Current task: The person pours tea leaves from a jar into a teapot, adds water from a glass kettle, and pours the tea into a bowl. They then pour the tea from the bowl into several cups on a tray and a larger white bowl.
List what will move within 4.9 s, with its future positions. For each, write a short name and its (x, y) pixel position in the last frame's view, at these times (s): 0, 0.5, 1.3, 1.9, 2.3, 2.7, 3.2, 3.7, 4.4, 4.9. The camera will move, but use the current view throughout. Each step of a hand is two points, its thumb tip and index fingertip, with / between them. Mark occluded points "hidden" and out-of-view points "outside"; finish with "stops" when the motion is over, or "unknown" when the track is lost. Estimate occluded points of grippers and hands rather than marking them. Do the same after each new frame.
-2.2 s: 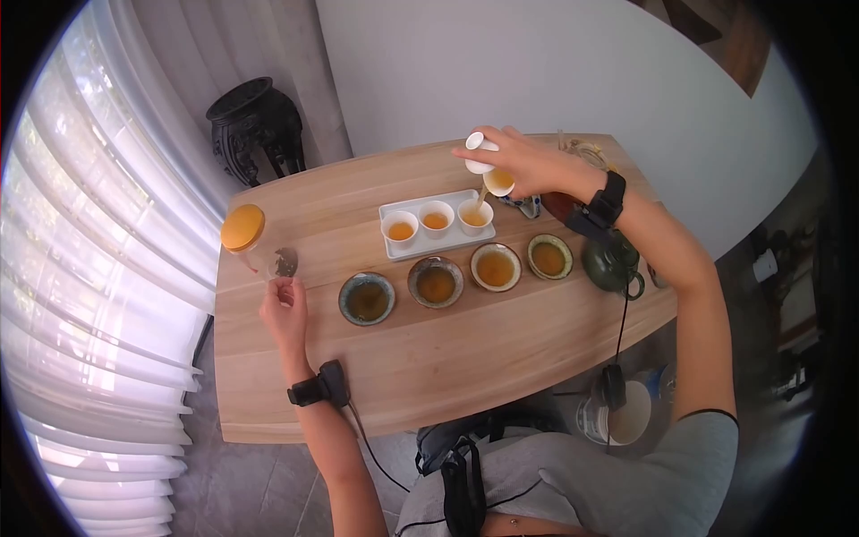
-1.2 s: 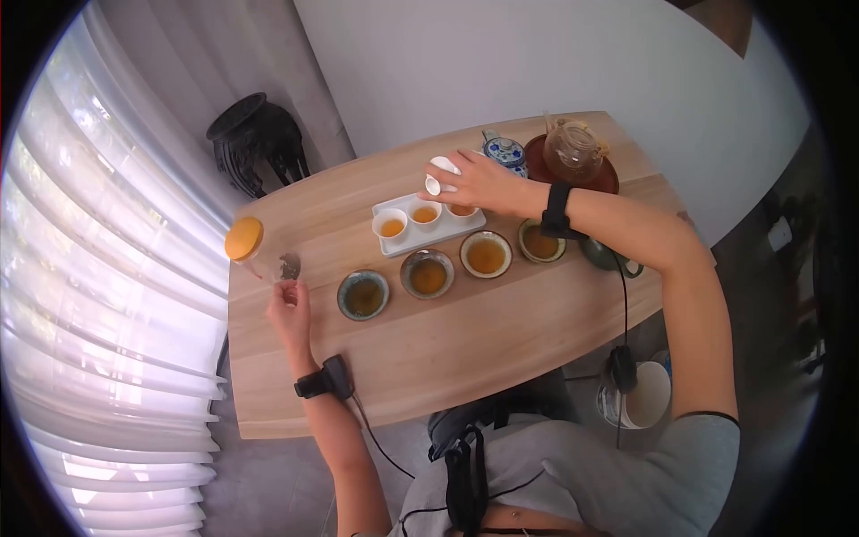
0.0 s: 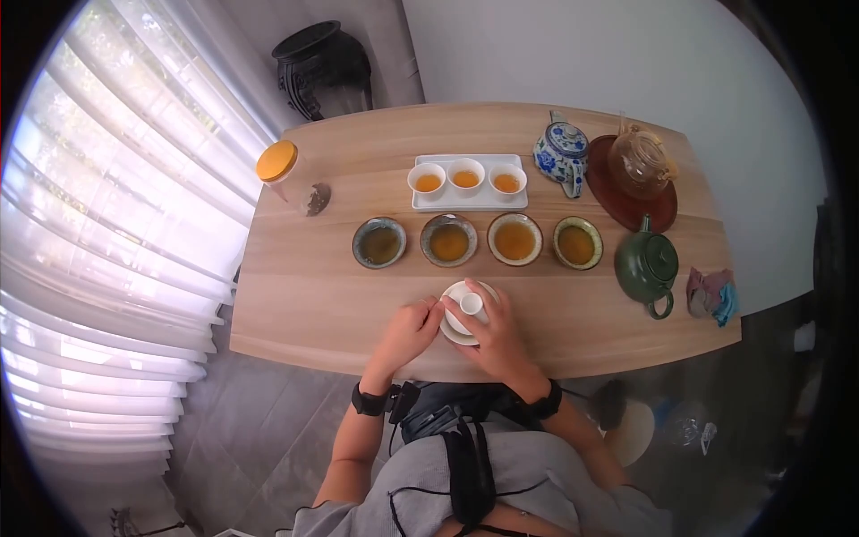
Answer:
white lidded gaiwan: (466, 313) (467, 312) (459, 308) (388, 306) (337, 289) (330, 280) stops
glass teapot lid: (644, 152) (644, 152) (644, 152) (644, 152) (644, 152) (644, 152) (650, 146) (698, 234) (692, 246) (686, 256)
left hand: (442, 306)/(438, 318) (438, 307)/(435, 313) (435, 300)/(430, 310) (362, 298)/(360, 315) (312, 281)/(316, 302) (307, 256)/(306, 276) (304, 228)/(309, 240) stops
right hand: (459, 339)/(447, 301) (464, 342)/(443, 309) (457, 345)/(440, 302) (554, 292)/(564, 270) (599, 264)/(610, 244) (677, 159)/(675, 162) (651, 131)/(662, 135) (700, 225)/(703, 233) (539, 197)/(540, 156) (504, 201)/(510, 165)

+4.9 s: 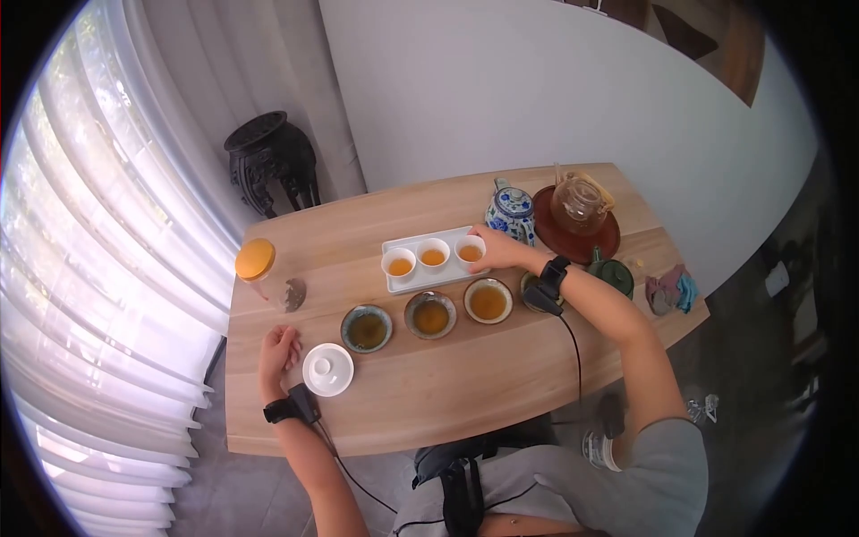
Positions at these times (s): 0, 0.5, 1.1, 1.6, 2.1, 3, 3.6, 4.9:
small white teacup: (470, 251) (562, 173) (611, 181) (613, 164) (618, 140) (555, 168) (469, 246) (473, 249)
small white teacup: (432, 254) (432, 254) (432, 254) (432, 254) (432, 254) (432, 254) (432, 254) (486, 192)
right hand: (470, 270)/(469, 236) (552, 186)/(555, 160) (602, 195)/(606, 174) (608, 180)/(610, 159) (618, 157)/(617, 133) (559, 178)/(550, 156) (466, 265)/(464, 233) (485, 210)/(486, 179)

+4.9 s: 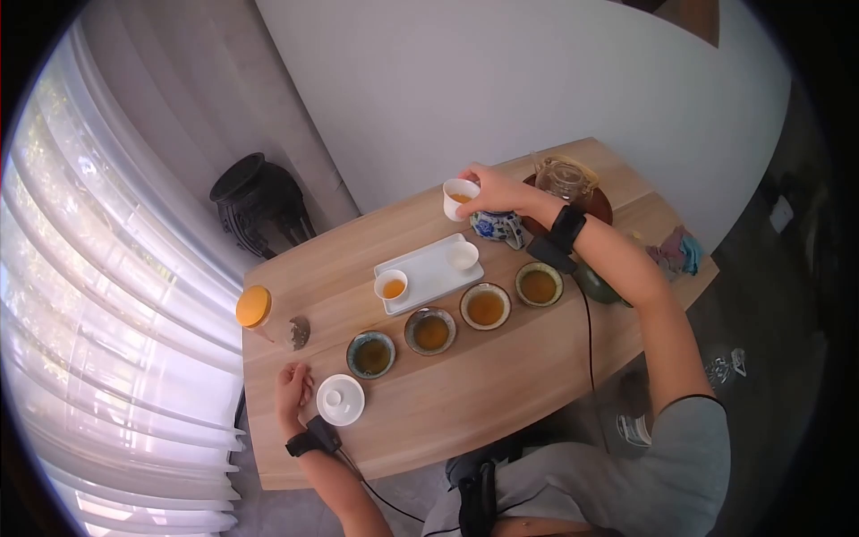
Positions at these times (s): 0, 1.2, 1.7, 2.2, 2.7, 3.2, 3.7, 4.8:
small white teacup: (460, 199) (584, 138) (587, 115) (577, 140) (540, 160) (418, 251) (421, 271) (426, 271)
small white teacup: (392, 286) (392, 286) (392, 286) (392, 286) (392, 286) (392, 286) (392, 286) (438, 197)
right hand: (462, 217)/(459, 185) (582, 155)/(582, 126) (588, 135)/(583, 105) (583, 159)/(574, 126) (557, 165)/(540, 156) (422, 266)/(409, 236) (430, 289)/(416, 259) (440, 214)/(437, 179)

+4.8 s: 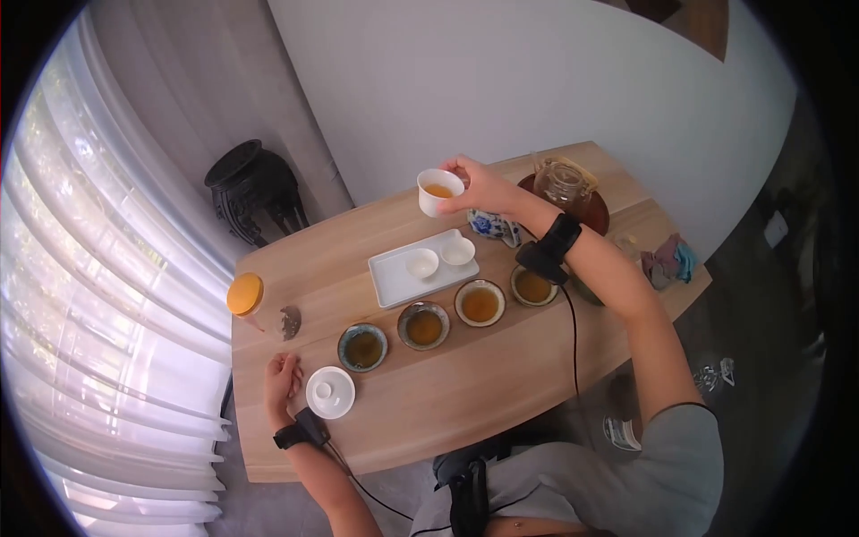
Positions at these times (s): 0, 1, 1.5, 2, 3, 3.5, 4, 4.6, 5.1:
small white teacup: (439, 191) (588, 152) (595, 127) (586, 123) (379, 252) (379, 276) stops
green glazed tea bowl: (533, 286) (533, 286) (533, 286) (533, 286) (533, 286) (533, 286) (533, 286) (531, 283) (554, 227)
right hand: (440, 208)/(438, 173) (584, 167)/(589, 140) (594, 145)/(595, 113) (597, 133)/(586, 106) (386, 270)/(369, 239) (392, 296)/(373, 266) (503, 278)/(491, 222) (521, 307)/(542, 252) (546, 250)/(570, 197)

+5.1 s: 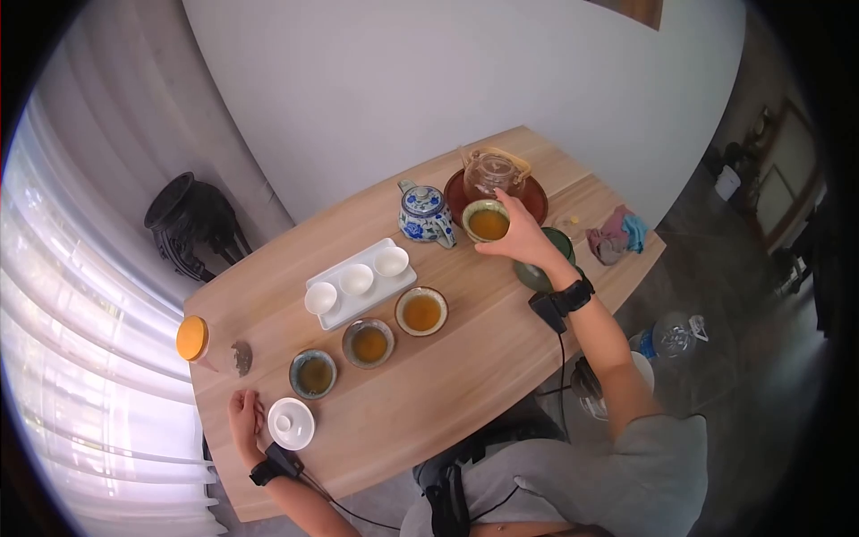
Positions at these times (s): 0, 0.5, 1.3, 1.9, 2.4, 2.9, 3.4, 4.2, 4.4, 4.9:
green glazed tea bowl: (487, 222) (513, 155) (504, 149) (504, 143) (504, 135) (498, 145) (484, 150) (482, 268) stops
right hand: (480, 247)/(500, 188) (508, 175)/(521, 137) (503, 167)/(512, 140) (506, 165)/(515, 131) (510, 154)/(513, 118) (508, 158)/(496, 132) (493, 153)/(478, 134) (474, 292)/(493, 235) (473, 296)/(491, 238) (417, 347)/(429, 279)

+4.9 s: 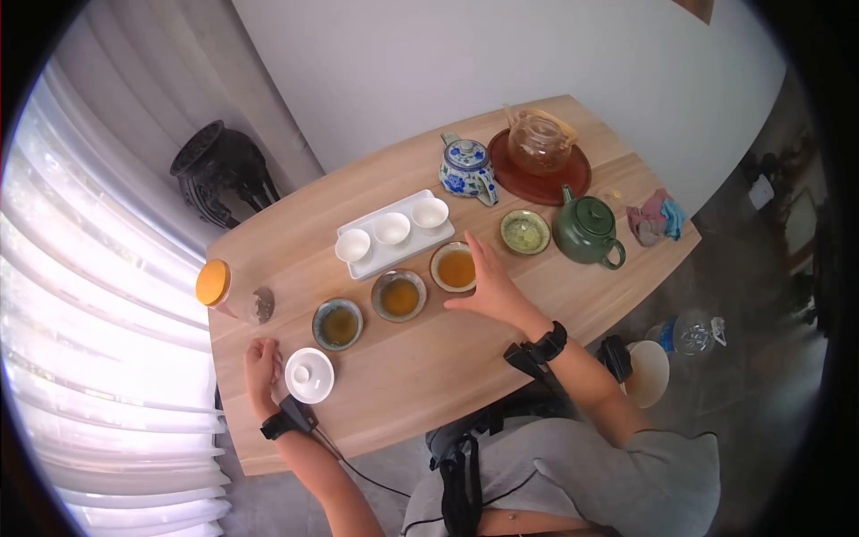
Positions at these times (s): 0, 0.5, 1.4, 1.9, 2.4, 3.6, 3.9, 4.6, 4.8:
cream glazed tea bowl: (455, 267) (456, 266) (563, 117) (560, 113) (554, 112) (550, 101) (548, 88) (515, 114) (487, 199)
right hand: (451, 304)/(470, 234) (446, 293)/(467, 227) (552, 131)/(578, 90) (553, 127)/(572, 85) (551, 127)/(564, 83) (553, 123)/(553, 74) (557, 106)/(548, 64) (515, 140)/(526, 86) (474, 224)/(494, 162)

